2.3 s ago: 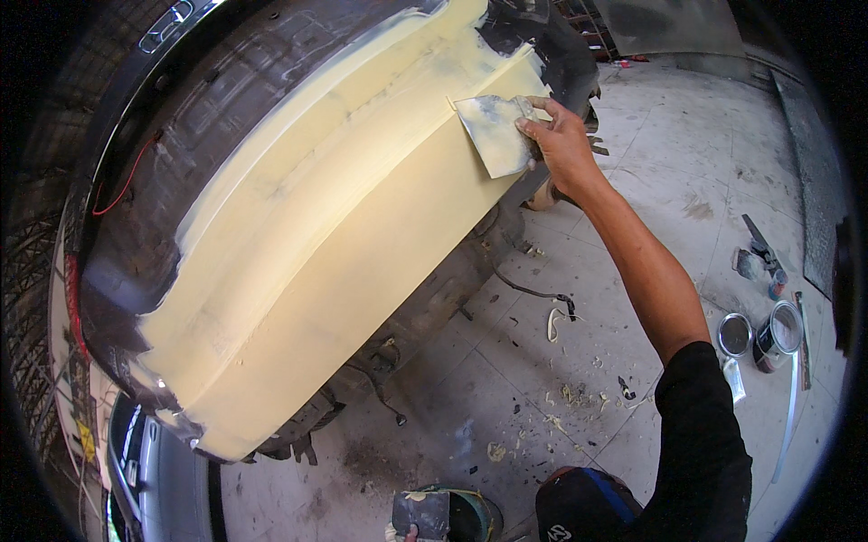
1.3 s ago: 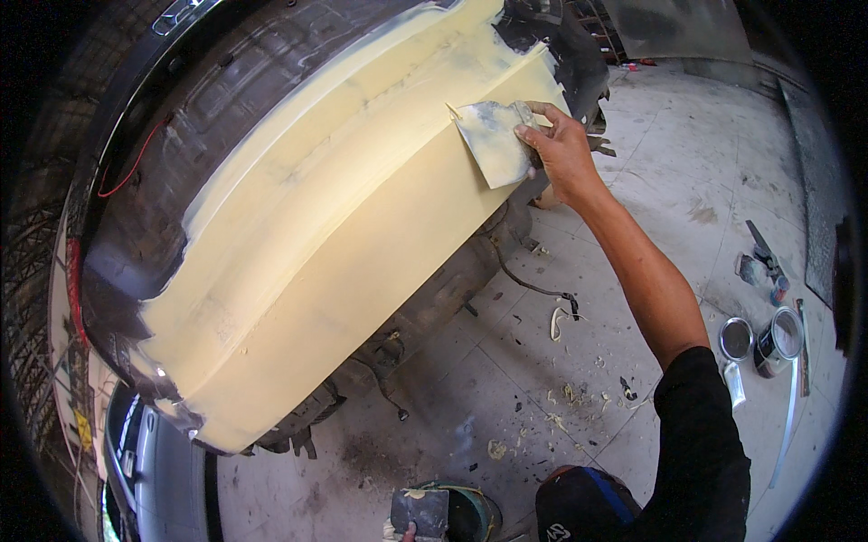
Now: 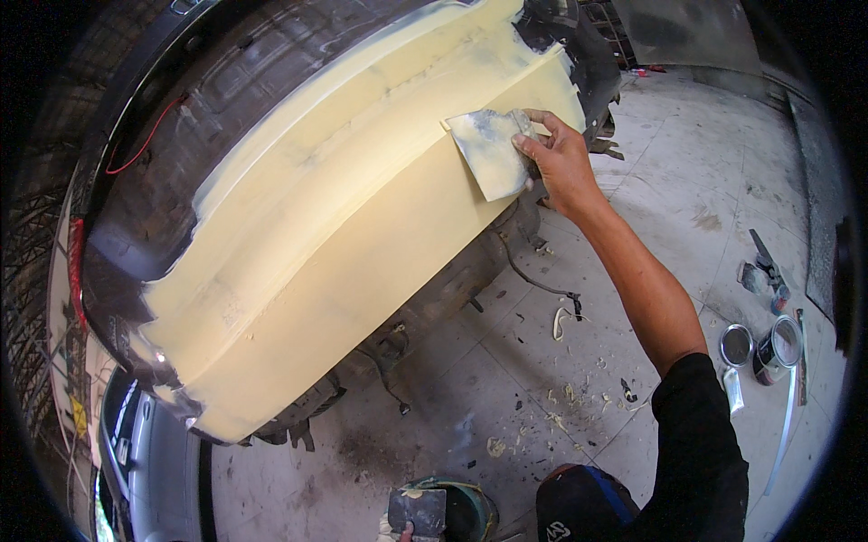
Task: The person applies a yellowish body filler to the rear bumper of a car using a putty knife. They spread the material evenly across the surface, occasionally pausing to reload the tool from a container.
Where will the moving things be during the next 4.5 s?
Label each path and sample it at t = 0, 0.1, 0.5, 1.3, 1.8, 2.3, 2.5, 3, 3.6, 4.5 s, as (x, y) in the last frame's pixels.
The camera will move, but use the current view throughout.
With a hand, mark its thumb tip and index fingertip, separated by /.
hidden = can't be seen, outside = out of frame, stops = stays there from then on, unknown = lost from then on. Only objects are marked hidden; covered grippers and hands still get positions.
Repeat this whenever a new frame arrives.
yellow-stained putty knife: (491, 150) (490, 152) (460, 177) (554, 109) (549, 105) (544, 109) (542, 111) (542, 109) (547, 108) (430, 480)
dark gray putty knife: (416, 512) (417, 512) (416, 514) (416, 496) (420, 494) (420, 495) (421, 495) (419, 495) (421, 495) (428, 503)
left hand: (405, 527)/(410, 518) (405, 527)/(409, 517) (406, 526)/(409, 516) (402, 513)/(406, 504) (405, 511)/(410, 501) (405, 511)/(410, 502) (406, 511)/(411, 502) (406, 509)/(411, 500) (407, 511)/(412, 503) (415, 520)/(416, 499)
right hand: (516, 139)/(518, 119) (514, 140)/(515, 118) (485, 164)/(484, 139) (575, 105)/(578, 94) (569, 99)/(570, 88) (566, 103)/(566, 91) (563, 104)/(565, 92) (564, 99)/(566, 86) (568, 100)/(567, 89) (459, 487)/(433, 472)

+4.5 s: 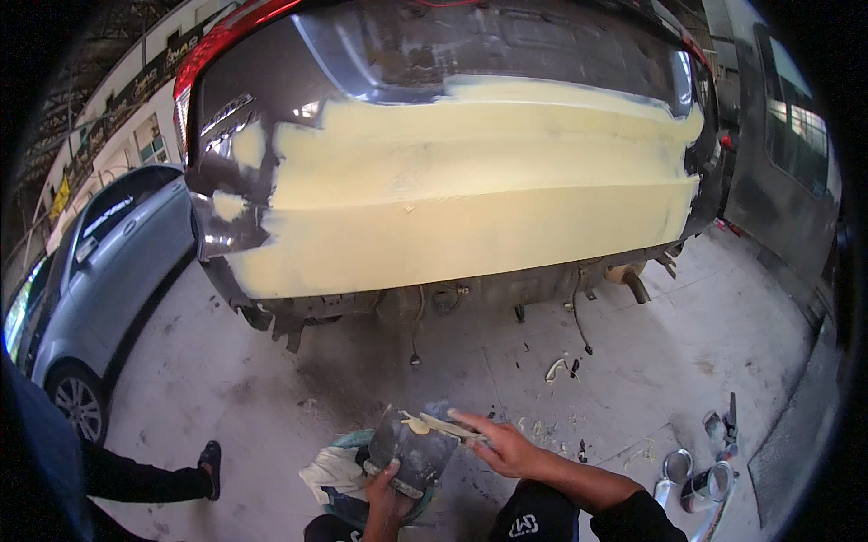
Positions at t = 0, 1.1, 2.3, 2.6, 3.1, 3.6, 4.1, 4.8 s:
yellow-stained putty knife: (448, 425) (401, 454) (432, 425) (432, 427) (441, 409) (495, 263) (539, 233) (496, 232)
dark gray putty knife: (410, 451) (365, 469) (381, 435) (389, 443) (400, 444) (382, 474) (374, 476) (372, 476)
left hand: (393, 461)/(397, 443) (344, 480)/(348, 459) (386, 461)/(386, 449) (394, 465)/(393, 450) (380, 447)/(382, 438) (364, 478)/(366, 466) (360, 483)/(360, 471) (355, 481)/(357, 470)
right hand: (469, 443)/(456, 419) (416, 471)/(402, 450) (449, 414)/(447, 400) (448, 416)/(447, 401) (469, 419)/(453, 406) (510, 273)/(518, 258) (554, 248)/(568, 237) (517, 241)/(531, 228)

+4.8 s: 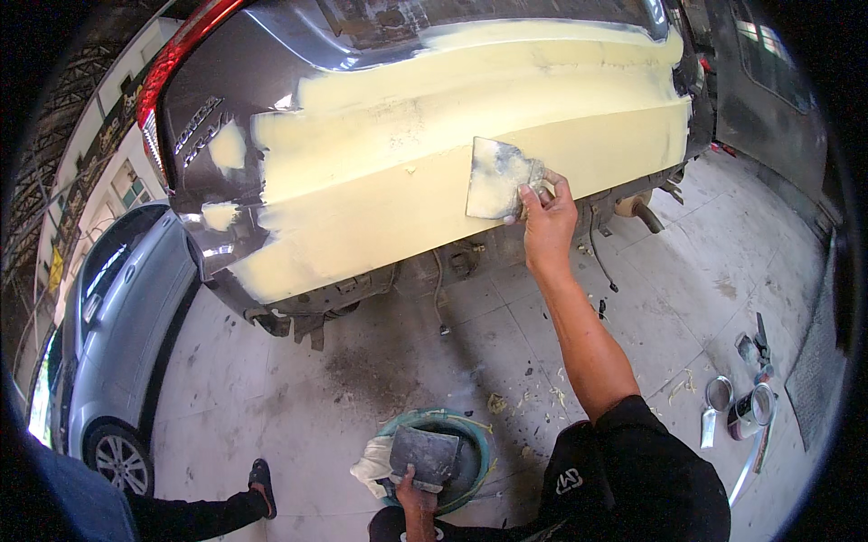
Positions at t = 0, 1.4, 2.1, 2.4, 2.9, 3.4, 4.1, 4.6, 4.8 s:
yellow-stained putty knife: (500, 180) (475, 192) (394, 291) (412, 423) (405, 217) (334, 133) (299, 204) (400, 441) (381, 453)
dark gray putty knife: (423, 458) (420, 457) (415, 457) (410, 453) (394, 466) (405, 463) (397, 456) (397, 477) (369, 495)
left hand: (408, 467)/(407, 456) (405, 466)/(404, 454) (401, 469)/(399, 456) (394, 466)/(394, 449) (378, 480)/(377, 459) (392, 477)/(387, 459) (381, 468)/(389, 454) (378, 485)/(380, 471) (347, 513)/(348, 478)
right hand: (525, 186)/(535, 171) (497, 195)/(506, 181) (423, 281)/(423, 263) (440, 432)/(414, 422) (426, 212)/(429, 189) (338, 112)/(333, 94) (307, 183)/(305, 168) (423, 460)/(398, 436) (399, 481)/(362, 441)

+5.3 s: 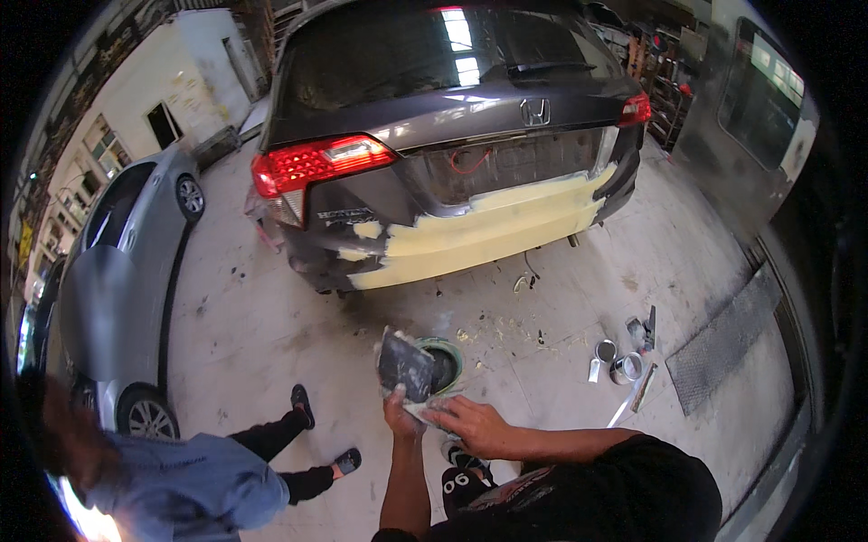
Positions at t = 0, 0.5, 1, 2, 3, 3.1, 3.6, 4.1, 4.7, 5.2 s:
yellow-stained putty knife: (429, 413) (522, 437) (557, 511) outside outside outside outside outside outside outside
dark gray putty knife: (404, 369) (502, 453) (538, 497) outside outside outside outside outside outside outside
left hand: (398, 389)/(403, 363) (507, 466)/(500, 439) (534, 523)/(532, 490) outside outside outside outside outside outside outside
right hand: (454, 431)/(425, 404) (528, 452)/(523, 426) (552, 526)/(560, 508) outside outside outside outside outside outside outside

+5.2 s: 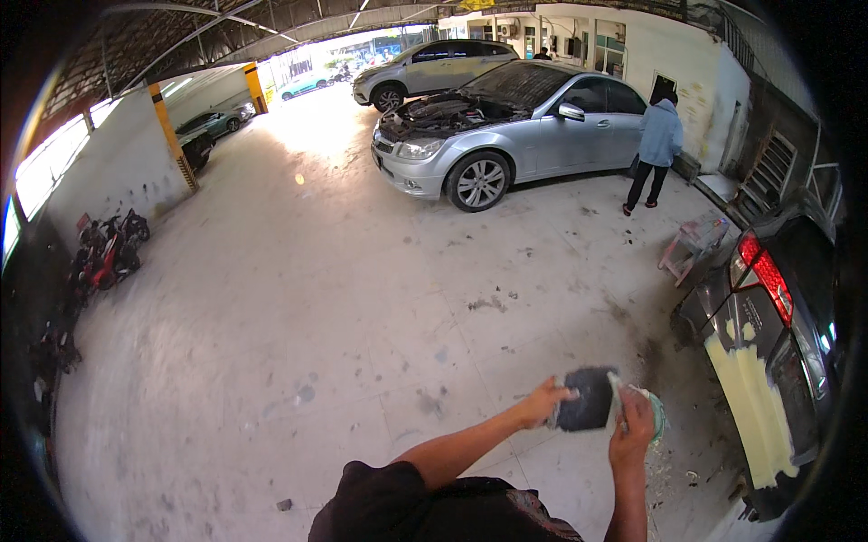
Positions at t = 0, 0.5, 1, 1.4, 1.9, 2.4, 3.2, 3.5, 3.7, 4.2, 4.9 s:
yellow-stained putty knife: (618, 400) (605, 409) (607, 392) (591, 400) (563, 406) (617, 393) (664, 495) (654, 513) (623, 528) (632, 528) (526, 470)
dark gray putty knife: (585, 398) (584, 396) (580, 395) (552, 399) (548, 402) (594, 426) (627, 477) (619, 513) (622, 504) (610, 528) (504, 467)
left hand: (570, 391)/(572, 380) (576, 392)/(577, 387) (576, 397)/(581, 399) (543, 410)/(549, 397) (548, 418)/(556, 379) (569, 450)/(592, 422) (612, 469)/(613, 487) (589, 535)/(632, 501) (610, 531)/(632, 481) outside/(626, 504) (493, 486)/(517, 440)
right hand: (619, 417)/(617, 391) (610, 436)/(612, 406) (593, 420)/(612, 391) (588, 416)/(598, 399) (566, 416)/(566, 393) (624, 394)/(631, 383) (647, 498)/(658, 492) (640, 518)/(648, 509) (612, 540)/(628, 524) (617, 536)/(643, 520) (519, 480)/(529, 461)

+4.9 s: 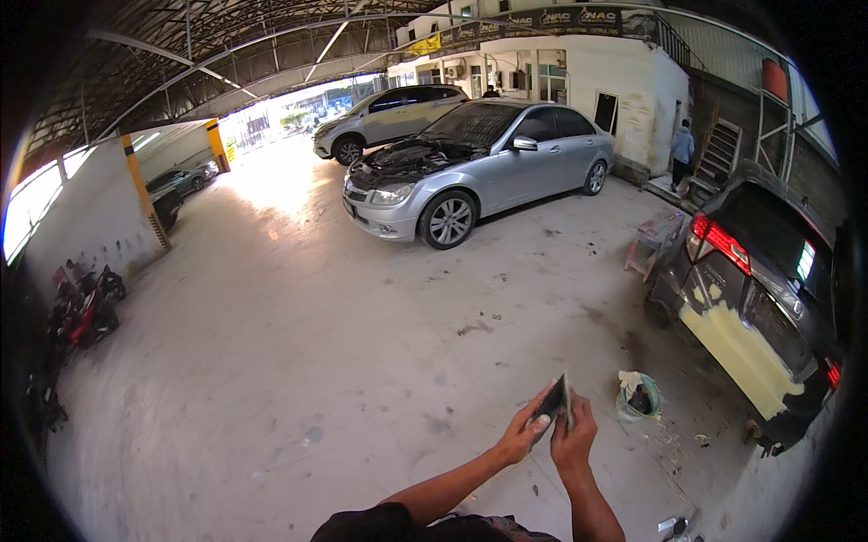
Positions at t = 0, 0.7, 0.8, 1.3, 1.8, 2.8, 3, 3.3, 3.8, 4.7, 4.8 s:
yellow-stained putty knife: (567, 400) (565, 391) (534, 426) (578, 407) (587, 426) (623, 410) (613, 426) (603, 443) (607, 431) (646, 414) (640, 413)
dark gray putty knife: (549, 404) (541, 397) (539, 380) (556, 406) (555, 434) (582, 448) (584, 433) (576, 383) (580, 381) (604, 398) (601, 398)
left hand: (547, 418)/(551, 383) (534, 406)/(536, 375) (530, 395)/(536, 377) (548, 423)/(551, 405) (545, 428)/(556, 411) (573, 442)/(578, 434) (575, 429)/(580, 419) (565, 380)/(569, 373) (563, 379)/(563, 367) (596, 400)/(596, 382) (594, 400)/(594, 383)
right hand: (564, 410)/(567, 391) (558, 413)/(560, 384) (534, 442)/(533, 414) (579, 425)/(582, 402) (599, 443)/(586, 419) (622, 401)/(611, 394) (621, 402)/(606, 399) (615, 423)/(609, 422) (616, 418)/(620, 410) (634, 429)/(647, 393) (629, 428)/(642, 392)

